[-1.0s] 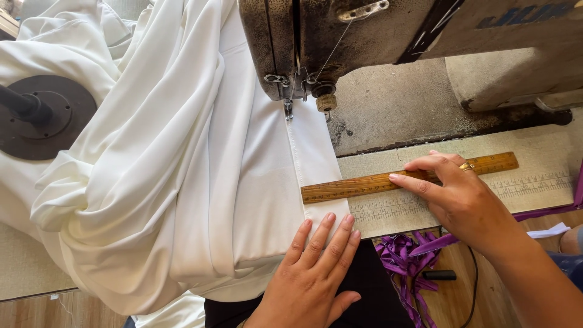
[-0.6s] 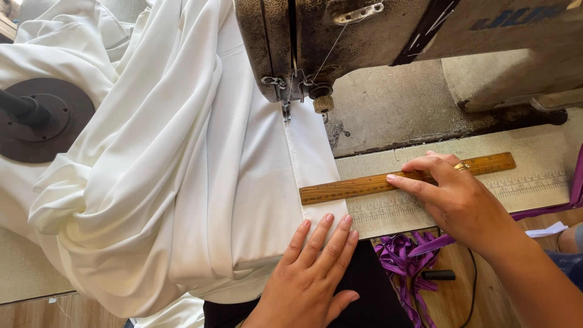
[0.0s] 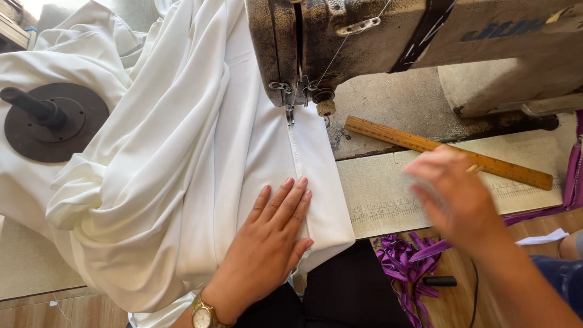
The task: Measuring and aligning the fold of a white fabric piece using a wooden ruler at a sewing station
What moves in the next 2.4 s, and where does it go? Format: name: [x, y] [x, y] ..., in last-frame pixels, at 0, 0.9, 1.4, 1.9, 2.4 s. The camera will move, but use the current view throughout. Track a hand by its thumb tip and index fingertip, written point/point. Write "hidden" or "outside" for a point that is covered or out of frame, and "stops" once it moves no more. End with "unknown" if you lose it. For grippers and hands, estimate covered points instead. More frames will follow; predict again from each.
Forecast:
large white fabric piece: [202, 157] [189, 139] [178, 122] [164, 133] [176, 160]
left hand: [313, 240]/[311, 194] [282, 95]/[294, 77] [276, 64]/[285, 55] [266, 42]/[267, 20] [263, 175]/[247, 134]
right hand: [411, 190]/[407, 169] [318, 254]/[304, 229] [308, 222]/[294, 197] [305, 199]/[292, 168] [326, 274]/[325, 251]

